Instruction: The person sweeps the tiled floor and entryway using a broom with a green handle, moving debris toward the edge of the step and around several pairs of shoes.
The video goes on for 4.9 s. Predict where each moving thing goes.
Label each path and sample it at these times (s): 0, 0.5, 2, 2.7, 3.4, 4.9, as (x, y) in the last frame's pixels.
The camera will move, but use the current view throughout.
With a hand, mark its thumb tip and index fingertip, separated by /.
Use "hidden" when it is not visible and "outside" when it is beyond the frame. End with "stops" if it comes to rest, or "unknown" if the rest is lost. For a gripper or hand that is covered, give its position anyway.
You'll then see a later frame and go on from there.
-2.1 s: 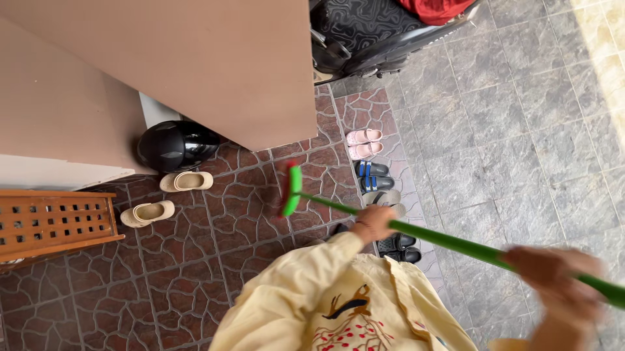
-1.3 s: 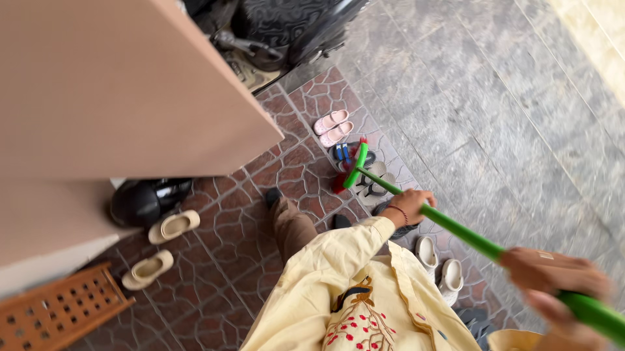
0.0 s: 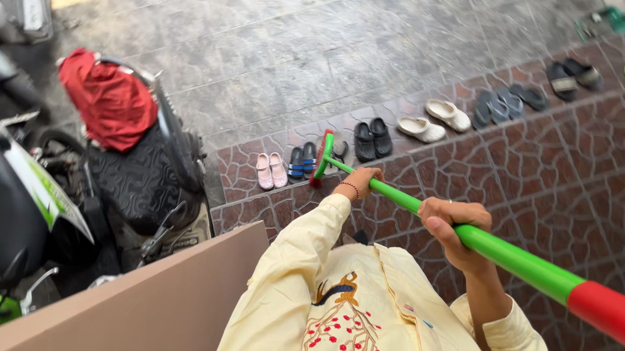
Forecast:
green and red broom: (394, 194) (406, 230) (395, 249) outside (401, 220) (469, 226)
left hand: (374, 187)/(380, 180) (385, 213)/(395, 212) (380, 222)/(387, 221) (428, 340)/(439, 334) (394, 208)/(397, 200) (443, 202)/(447, 195)
right hand: (430, 218)/(449, 236) (438, 270)/(444, 286) (425, 318)/(409, 311) outside (422, 270)/(412, 267) (524, 289)/(506, 276)

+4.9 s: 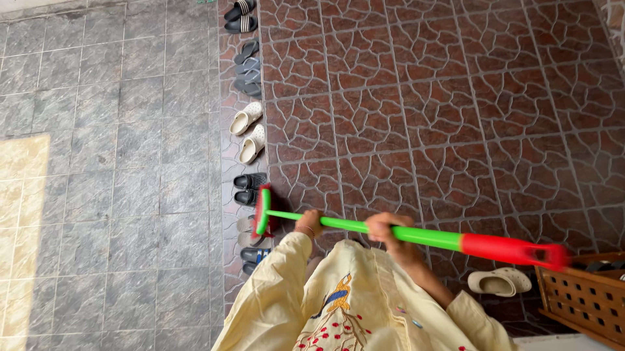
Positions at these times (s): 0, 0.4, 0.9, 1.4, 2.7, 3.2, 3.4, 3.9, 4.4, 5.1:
green and red broom: (342, 224) (362, 208) (416, 237) (358, 234) (404, 235) (331, 240) (367, 237) (432, 235) (352, 232) (368, 215)
left hand: (329, 226)/(324, 220) (344, 214)/(338, 208) (403, 241)/(404, 232) (341, 234)/(338, 229) (386, 237)/(380, 231) (319, 239)/(315, 234) (349, 241)/(338, 235) (417, 236)/(412, 227) (336, 231)/(328, 227) (360, 221)/(354, 219)
right hand: (377, 225)/(371, 229) (431, 200)/(427, 219) (480, 244)/(484, 267) (403, 237)/(405, 252) (478, 239)/(478, 253) (370, 244)/(367, 251) (434, 233)/(427, 246) (505, 246)/(505, 262) (395, 236)/(388, 241) (386, 200)/(390, 209)

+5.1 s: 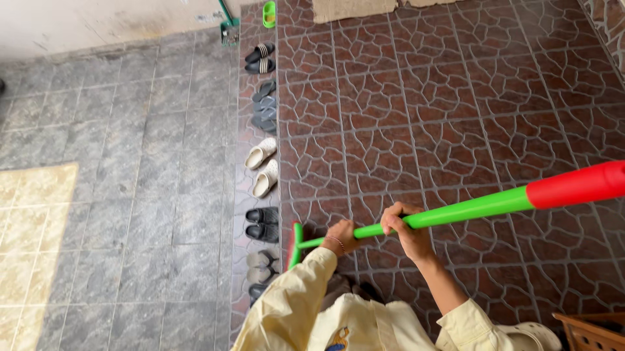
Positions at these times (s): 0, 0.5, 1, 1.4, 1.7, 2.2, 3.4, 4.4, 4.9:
green and red broom: (369, 231) (390, 195) (388, 192) (347, 204) (334, 208) (377, 159) (382, 139) (361, 164) (377, 137)
left hand: (362, 236)/(356, 234) (395, 209)/(387, 198) (388, 202)/(384, 193) (347, 213)/(346, 205) (329, 214)/(327, 208) (368, 175)/(366, 169) (379, 160)/(371, 159) (355, 182)/(351, 179) (372, 158)/(364, 159)
right hand: (387, 218)/(391, 227) (409, 175)/(415, 192) (408, 175)/(409, 193) (359, 191)/(359, 203) (350, 195)/(348, 206) (399, 129)/(402, 144) (416, 99)/(414, 118) (378, 133)/(376, 146) (404, 95)/(401, 113)

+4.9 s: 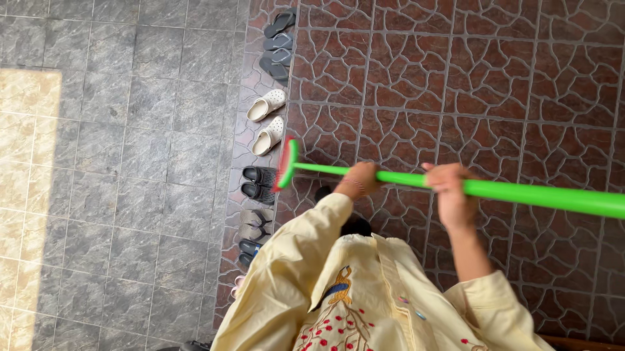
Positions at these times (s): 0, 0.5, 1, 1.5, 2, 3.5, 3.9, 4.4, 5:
green and red broom: (398, 178) (449, 186) (354, 186) (406, 183) (443, 171) (463, 141) (394, 147) (385, 141) (463, 139)
left hand: (386, 184)/(376, 179) (442, 192)/(436, 185) (347, 187)/(341, 182) (394, 187)/(380, 179) (434, 177)/(431, 169) (452, 152)/(445, 143) (374, 153)/(377, 148) (359, 149)/(362, 141) (449, 149)/(446, 138)
right hand: (453, 172)/(440, 187) (493, 180)/(485, 200) (376, 185)/(369, 192) (472, 178)/(463, 197) (481, 169)/(473, 185) (510, 125)/(502, 144) (431, 138)/(419, 148) (438, 132)/(435, 148) (515, 129)/(508, 147)

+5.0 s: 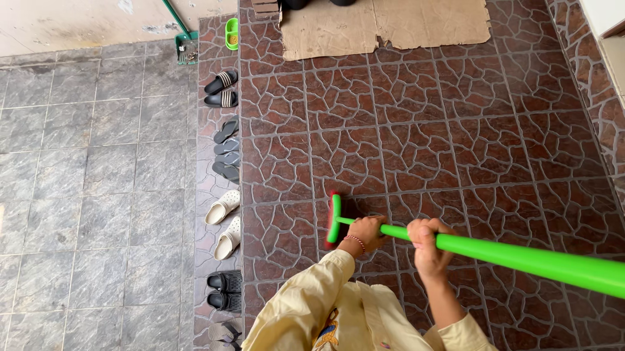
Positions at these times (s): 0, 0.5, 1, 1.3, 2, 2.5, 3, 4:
green and red broom: (394, 232) (317, 240) (329, 219) (376, 202) (285, 206) (335, 182) (359, 184) (350, 152)
left hand: (390, 237)/(385, 227) (309, 240)/(309, 232) (318, 231)/(313, 224) (370, 213)/(363, 208) (282, 213)/(281, 209) (329, 199)/(319, 196) (356, 196)/(352, 191) (344, 169)/(336, 167)
right hand: (426, 229)/(427, 243) (334, 242)/(331, 248) (358, 208)/(358, 222) (409, 184)/(415, 204) (293, 195)/(288, 203) (390, 152)/(384, 174) (377, 165)/(376, 179) (386, 122)/(379, 134)

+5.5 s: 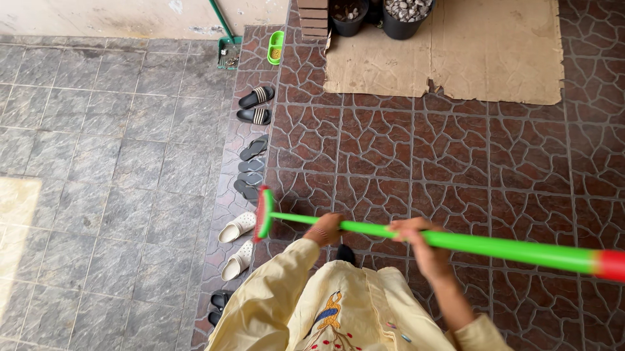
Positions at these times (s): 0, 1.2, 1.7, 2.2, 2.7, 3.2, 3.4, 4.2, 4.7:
green and red broom: (364, 228) (330, 221) (383, 179) (391, 179) (300, 186) (388, 168) (394, 166) (327, 155) (429, 113)
left hand: (349, 232)/(343, 226) (317, 220)/(314, 214) (368, 192)/(356, 189) (384, 192)/(379, 186) (298, 193)/(295, 189) (385, 183)/(377, 177) (390, 179)/(387, 171) (318, 171)/(312, 168) (417, 136)/(414, 131)
right hand: (408, 230)/(399, 234) (352, 224)/(351, 229) (439, 159)/(436, 175) (419, 161)/(418, 177) (312, 177)/(310, 184) (459, 146)/(448, 170) (436, 148)/(433, 158) (350, 131)/(349, 142) (481, 66)/(477, 87)

